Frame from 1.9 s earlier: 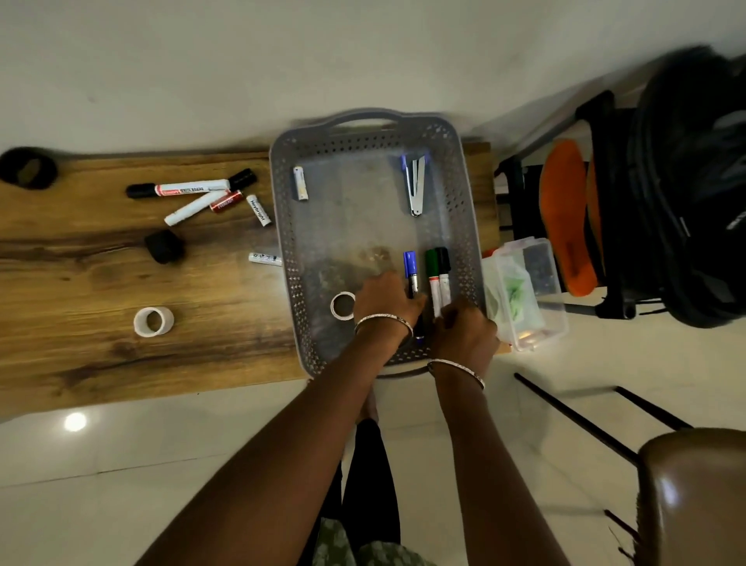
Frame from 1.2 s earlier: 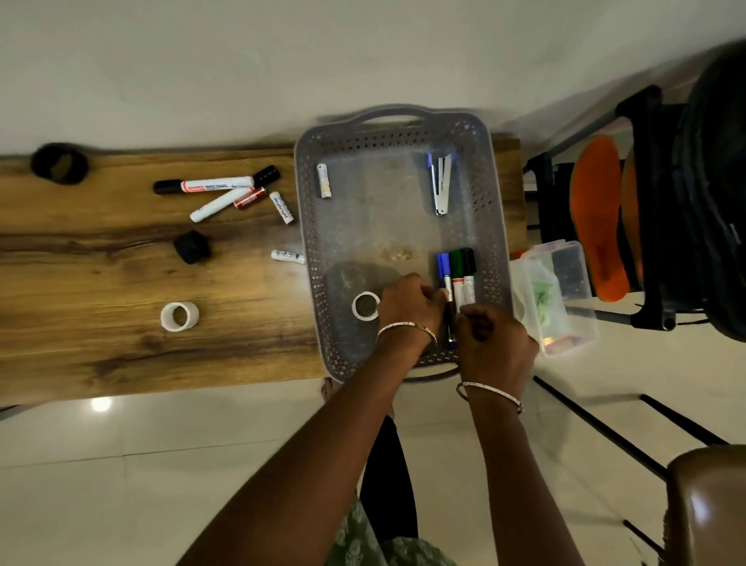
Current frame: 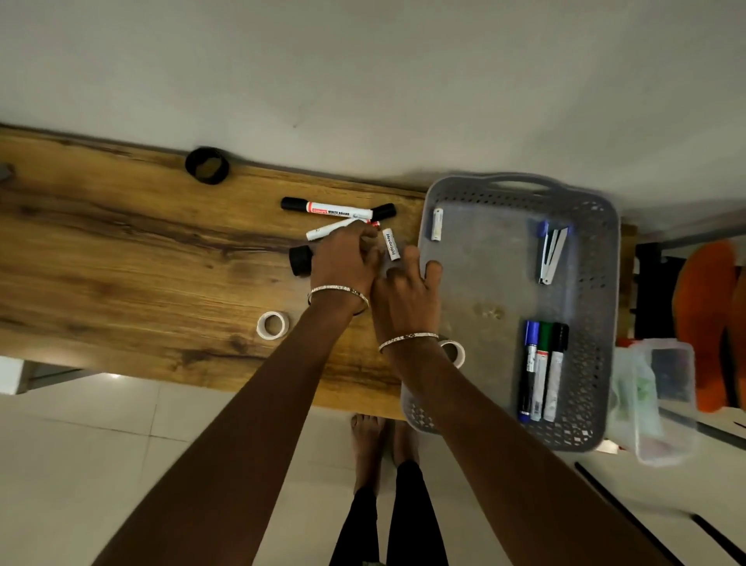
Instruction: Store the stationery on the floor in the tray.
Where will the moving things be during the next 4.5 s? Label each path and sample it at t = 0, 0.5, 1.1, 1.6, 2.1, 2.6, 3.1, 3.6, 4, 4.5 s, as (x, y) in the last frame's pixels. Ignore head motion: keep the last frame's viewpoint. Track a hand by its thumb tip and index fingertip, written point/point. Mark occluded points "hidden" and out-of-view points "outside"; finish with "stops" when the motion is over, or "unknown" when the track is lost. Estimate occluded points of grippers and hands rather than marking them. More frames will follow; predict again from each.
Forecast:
white battery: (426, 277) (459, 264) (450, 219) (461, 235) (464, 215) (450, 230) (458, 219) stops
white battery with black lettering: (390, 244) (396, 245) (389, 231) (418, 225) (425, 232) (426, 234) (430, 240) (477, 241) (471, 219) (468, 221)
left hand: (376, 247)/(375, 231) (402, 254)/(393, 234) (406, 239)/(384, 220) (435, 238)/(414, 209) (441, 245)/(418, 212) (442, 247)/(419, 213) (441, 259)/(424, 220) (455, 258)/(453, 220) (450, 252)/(456, 244) (453, 255)/(460, 245)
right hand: (386, 288)/(388, 270) (451, 262)/(458, 264) (443, 226)/(457, 216) (451, 248)/(457, 230) (459, 220)/(464, 212) (446, 253)/(452, 233) (455, 248)/(457, 228) (460, 249)/(468, 251) (451, 228)/(471, 235) (476, 243)/(469, 211)

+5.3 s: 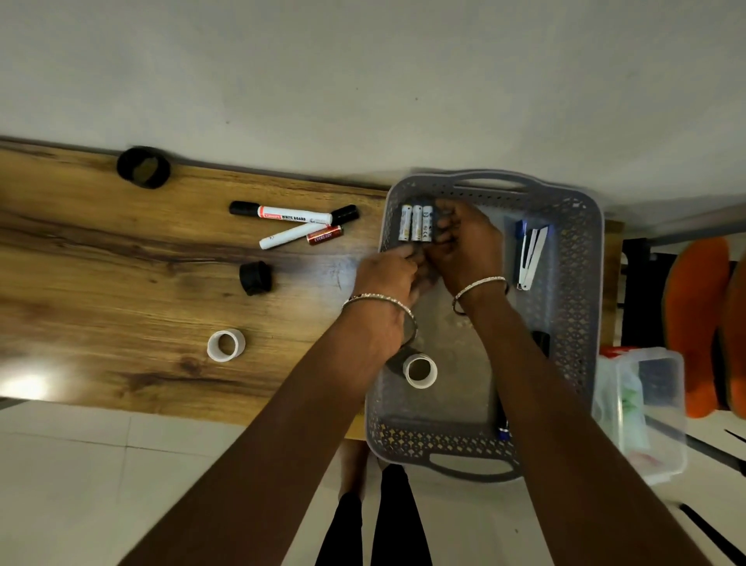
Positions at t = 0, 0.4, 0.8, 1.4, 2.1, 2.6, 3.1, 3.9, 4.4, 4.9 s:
red battery: (324, 235) (324, 235) (317, 236) (486, 231) (448, 226) stops
white tape roll: (420, 371) (420, 371) (420, 371) (420, 371) (420, 371) (422, 361) (425, 350) (404, 320) stops
white tape roll: (226, 344) (226, 344) (226, 344) (226, 344) (226, 344) (226, 344) (226, 344) (226, 344) (225, 344) (125, 311)
small black tape roll: (255, 278) (249, 279) (243, 281) (250, 281) (274, 282) (428, 366) (465, 358) (437, 319) stops
left hand: (413, 271)/(434, 252) (276, 249)/(286, 235) (256, 286)/(256, 273) (266, 295)/(249, 262) (277, 280)/(259, 265) (447, 368)/(431, 355) (409, 375)/(418, 336) (360, 323)/(357, 299) (233, 363)/(221, 330) (145, 315)/(98, 296)
right hand: (433, 248)/(434, 212) (350, 243)/(342, 235) (308, 234)/(333, 204) (470, 255)/(495, 214) (465, 253)/(463, 217) (442, 365)/(438, 348) (472, 355)/(478, 344) (464, 326)/(457, 311) (297, 308)/(281, 300) (170, 205)/(136, 163)

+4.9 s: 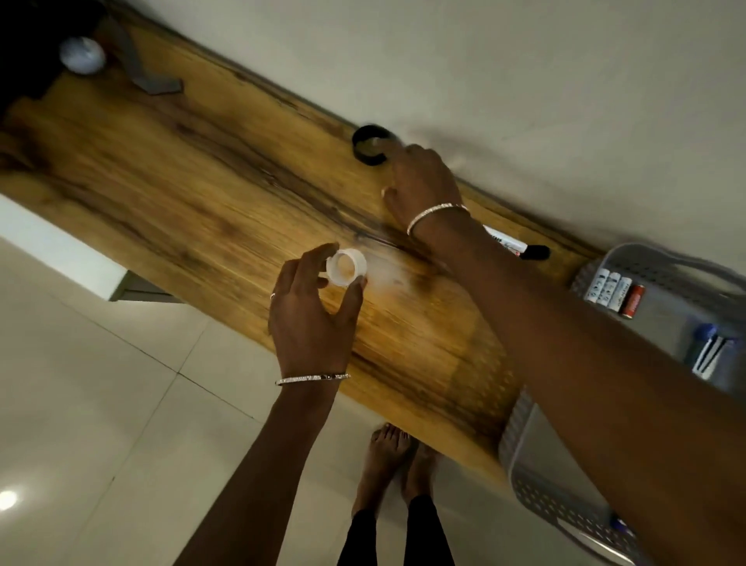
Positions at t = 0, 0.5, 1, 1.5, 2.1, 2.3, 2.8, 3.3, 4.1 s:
black-capped whiteboard marker with red label: (477, 228) (477, 228) (477, 228) (477, 228) (477, 228) (477, 228) (477, 228) (479, 225) (667, 484)
black-capped whiteboard marker with red label: (504, 244) (504, 244) (504, 244) (504, 244) (504, 244) (504, 244) (504, 244) (484, 266) (643, 372)
white tape roll: (346, 267) (374, 284) (548, 390) (552, 421) (547, 413) stops
large black tape roll: (373, 145) (375, 202) (623, 436) (584, 440) (576, 430) (572, 426) stops
left hand: (361, 278)/(331, 245) (391, 300)/(365, 260) (560, 413)/(549, 366) (543, 422)/(553, 411) (548, 425)/(563, 373) (585, 408)/(559, 364) (465, 259)/(451, 242) (459, 275)/(451, 269) (624, 428)/(602, 418)
right hand: (393, 187)/(382, 141) (364, 221)/(384, 213) (602, 447)/(633, 463) (568, 457)/(604, 422) (557, 446)/(604, 411) (609, 454)/(657, 422) (555, 252)/(554, 243) (506, 239)/(506, 225) (637, 507)/(662, 515)

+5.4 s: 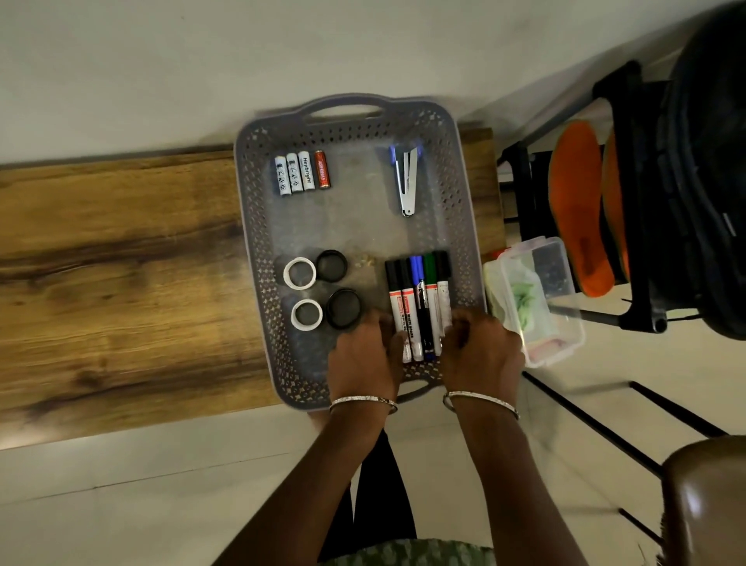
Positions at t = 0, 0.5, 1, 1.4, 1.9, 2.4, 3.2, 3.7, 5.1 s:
blue marker: (423, 307) (423, 307) (423, 307) (423, 307) (419, 301) (416, 302) (378, 309) stops
black-capped marker with grey-white barrel: (445, 299) (445, 299) (445, 299) (445, 299) (443, 279) (442, 277) (442, 304) stops
black-capped whiteboard marker with red label: (410, 309) (410, 309) (410, 309) (410, 309) (408, 308) (407, 305) (392, 310) stops
red battery: (322, 169) (322, 169) (322, 169) (322, 169) (322, 169) (322, 169) (322, 169) (324, 170) (319, 243)
small black tape roll: (331, 265) (331, 265) (331, 265) (331, 265) (332, 262) (334, 277) (335, 303) stops
large black tape roll: (344, 308) (344, 308) (344, 308) (344, 308) (344, 306) (344, 314) (344, 338) stops
left hand: (408, 327)/(393, 320) (399, 311)/(390, 288) (395, 311)/(392, 284) (374, 333)/(376, 317) (358, 329)/(346, 243) (353, 339)/(348, 263) (264, 248)/(268, 226) (317, 200)/(309, 149) (291, 243)/(303, 215)
right hand: (461, 324)/(452, 313) (440, 254)/(436, 247) (435, 255)/(429, 247) (418, 327)/(445, 292) (392, 340)/(447, 284) (394, 336)/(447, 280) (425, 276)/(422, 272) (402, 183)/(417, 172) (335, 263)/(325, 224)

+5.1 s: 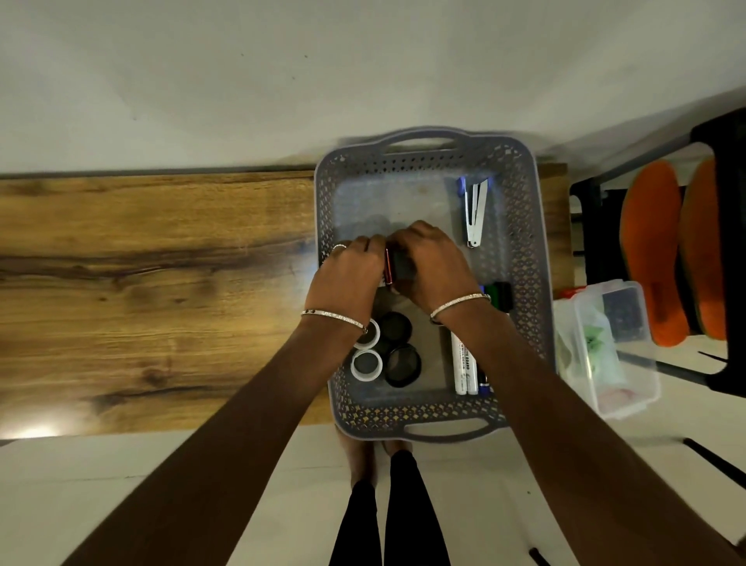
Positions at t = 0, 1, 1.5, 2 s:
white and blue stapler: (474, 211) (475, 209) (454, 256) (461, 260)
left hand: (359, 265)/(373, 239) (367, 270)/(364, 227) (370, 275)/(373, 253) (378, 288)/(381, 270)
right hand: (397, 287)/(390, 248) (480, 223)/(489, 223) (479, 256)/(460, 241) (492, 254)/(482, 244)

